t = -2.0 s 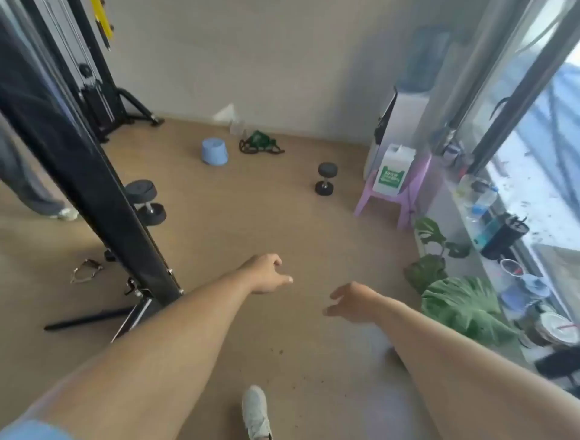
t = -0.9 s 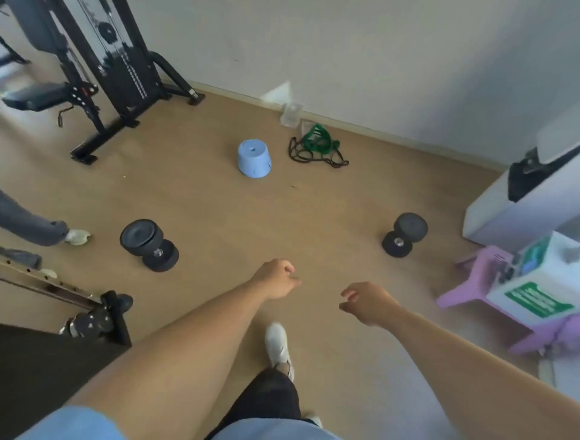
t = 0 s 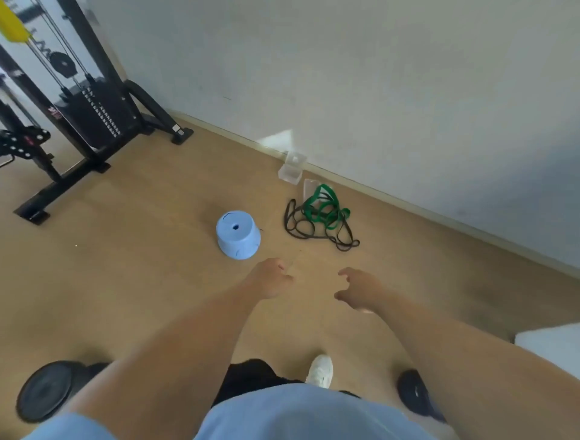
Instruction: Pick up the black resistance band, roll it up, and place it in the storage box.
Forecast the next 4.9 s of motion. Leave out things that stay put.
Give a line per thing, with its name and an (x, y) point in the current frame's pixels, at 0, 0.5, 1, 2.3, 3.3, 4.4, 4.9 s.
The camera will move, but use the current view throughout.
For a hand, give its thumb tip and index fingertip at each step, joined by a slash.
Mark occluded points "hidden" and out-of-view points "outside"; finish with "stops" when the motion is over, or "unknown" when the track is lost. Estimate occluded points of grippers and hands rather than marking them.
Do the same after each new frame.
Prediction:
wide black resistance band: (337, 231) (337, 231) (337, 231) (337, 231) (344, 173) (372, 140) (345, 164)
left hand: (292, 280)/(285, 272) (295, 171)/(293, 170) (317, 128)/(315, 130) (301, 165)/(303, 165) (301, 130)/(301, 129) (302, 147)/(300, 145) (309, 152)/(308, 150)
right hand: (334, 293)/(340, 272) (319, 180)/(323, 172) (328, 132)/(329, 134) (288, 202)/(292, 204) (296, 177)/(299, 177) (322, 134)/(322, 134) (311, 146)/(316, 138)

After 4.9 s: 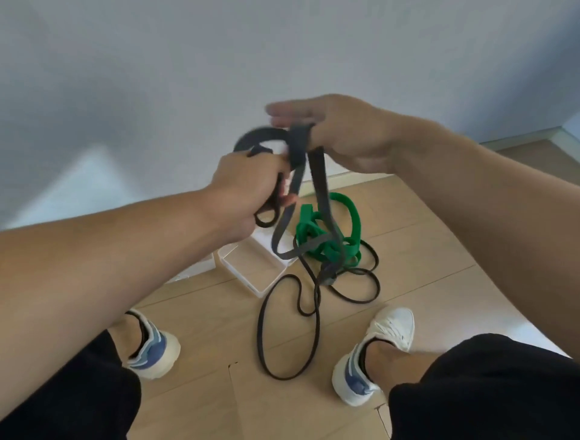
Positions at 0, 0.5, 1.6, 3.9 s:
wide black resistance band: (297, 159) (220, 191) (222, 203) (236, 214)
green resistance band: (328, 231) (328, 231) (316, 241) (357, 271)
left hand: (288, 179)/(287, 174) (221, 130)/(217, 129) (233, 134)/(226, 140) (242, 188)/(221, 190)
right hand: (288, 151)/(270, 113) (323, 273)/(332, 255) (317, 277)/(348, 235) (395, 181)/(418, 172)

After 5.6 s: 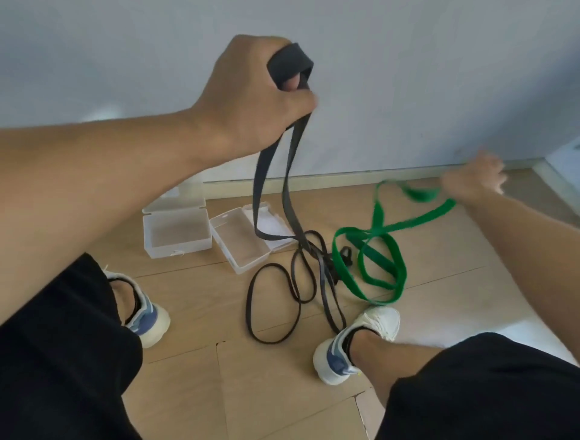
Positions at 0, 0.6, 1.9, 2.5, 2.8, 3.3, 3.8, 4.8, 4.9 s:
wide black resistance band: (285, 150) (290, 141) (258, 124) (209, 159) (226, 169) (220, 179) (215, 164) (281, 221) (296, 230)
thin black resistance band: (292, 289) (292, 289) (270, 273) (255, 195) (299, 116) (329, 224) (332, 278) stops
green resistance band: (381, 245) (349, 246) stops
right hand: (446, 180)/(478, 160) (268, 231)/(277, 235) (260, 271)/(272, 244) (264, 154)/(279, 178) (363, 2)/(362, 38) (353, 155)/(365, 170) (320, 214)/(322, 196) (299, 228)/(289, 187) (269, 229)/(253, 195)

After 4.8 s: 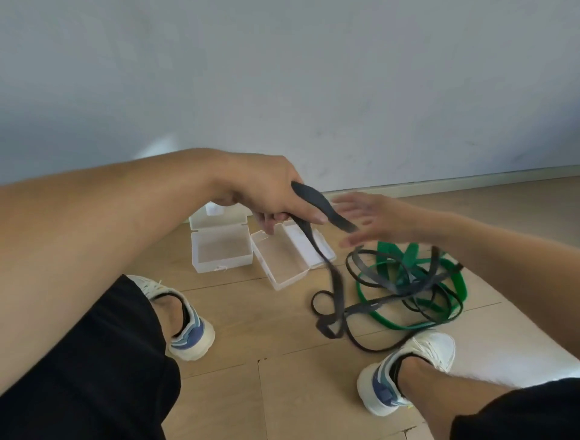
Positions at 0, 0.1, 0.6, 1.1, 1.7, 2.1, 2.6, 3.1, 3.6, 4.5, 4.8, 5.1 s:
wide black resistance band: (326, 245) (342, 254) (330, 269) (304, 251) (312, 238) (319, 225) (329, 173) (332, 190) (329, 220) (376, 225) (340, 203) (336, 180)
left hand: (328, 217)/(311, 224) (343, 207)/(320, 221) (319, 201)/(270, 207) (327, 175)/(280, 208) (309, 183)/(297, 198) (318, 185)/(306, 197) (331, 140)/(328, 154) (337, 158)/(329, 175) (333, 187)/(325, 196) (377, 207)/(345, 217) (347, 193)/(333, 203) (336, 178)/(331, 202)
right hand: (343, 250)/(332, 207) (314, 253)/(297, 217) (318, 234)/(290, 213) (288, 230)/(286, 209) (305, 212)/(299, 196) (308, 202)/(303, 188) (332, 165)/(331, 136) (329, 175)/(332, 142) (318, 192)/(315, 161) (359, 212)/(364, 220) (322, 199)/(320, 195) (321, 196)/(321, 175)

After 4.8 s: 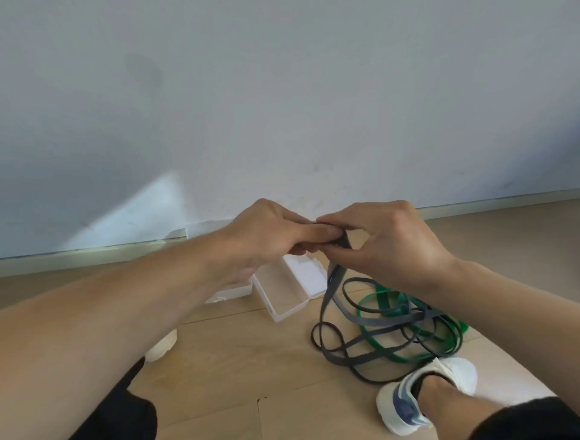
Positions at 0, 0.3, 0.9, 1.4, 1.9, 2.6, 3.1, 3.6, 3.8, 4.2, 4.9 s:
wide black resistance band: (340, 245) (335, 223) (335, 241) (336, 238) (340, 228) (331, 240) (339, 243) (338, 240) (337, 246) stops
left hand: (346, 238)/(333, 244) (335, 221)/(331, 244) (342, 237)/(342, 246) (336, 237)/(344, 252) (338, 222)/(347, 237) (335, 239)/(336, 248) (349, 249)/(340, 257) (352, 252)/(344, 267) (350, 251)/(341, 264) (342, 250)/(333, 273) (357, 255)/(344, 260)
right hand: (322, 241)/(320, 236) (321, 239)/(320, 218) (318, 239)/(321, 222) (316, 246)/(314, 224) (319, 243)/(316, 213) (313, 254)/(310, 222) (325, 242)/(331, 242) (317, 252)/(314, 237) (320, 251)/(317, 247) (307, 258)/(306, 237) (322, 249)/(322, 249)

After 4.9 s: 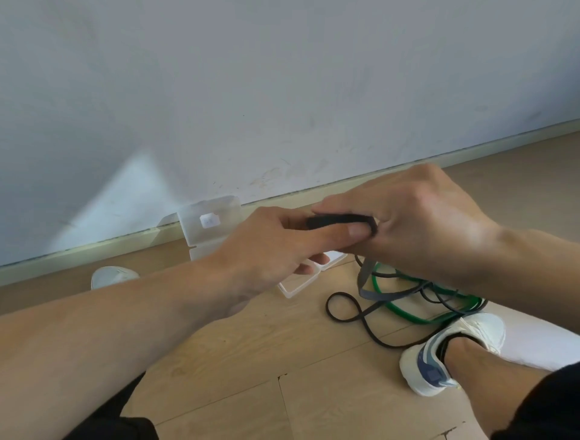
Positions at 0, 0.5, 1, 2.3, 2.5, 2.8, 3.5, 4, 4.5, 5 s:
wide black resistance band: (346, 221) (347, 227) (342, 226) (342, 224) (347, 225) (324, 229) (328, 220) (326, 243) (311, 238) (307, 212)
left hand: (375, 234)/(357, 238) (348, 220)/(353, 247) (371, 248)/(367, 251) (338, 221)/(347, 242) (348, 224)/(363, 241) (368, 248)/(357, 261) (335, 204)/(343, 215) (342, 210)/(335, 218) (332, 242)/(322, 225) (315, 194)/(312, 200)
right hand: (327, 229)/(327, 227) (315, 262)/(301, 229) (313, 242)/(316, 223) (317, 261)/(296, 195) (316, 251)/(301, 220) (305, 259)/(298, 227) (329, 242)/(352, 192) (329, 259)/(347, 222) (345, 264)/(338, 234) (338, 219)/(327, 182)

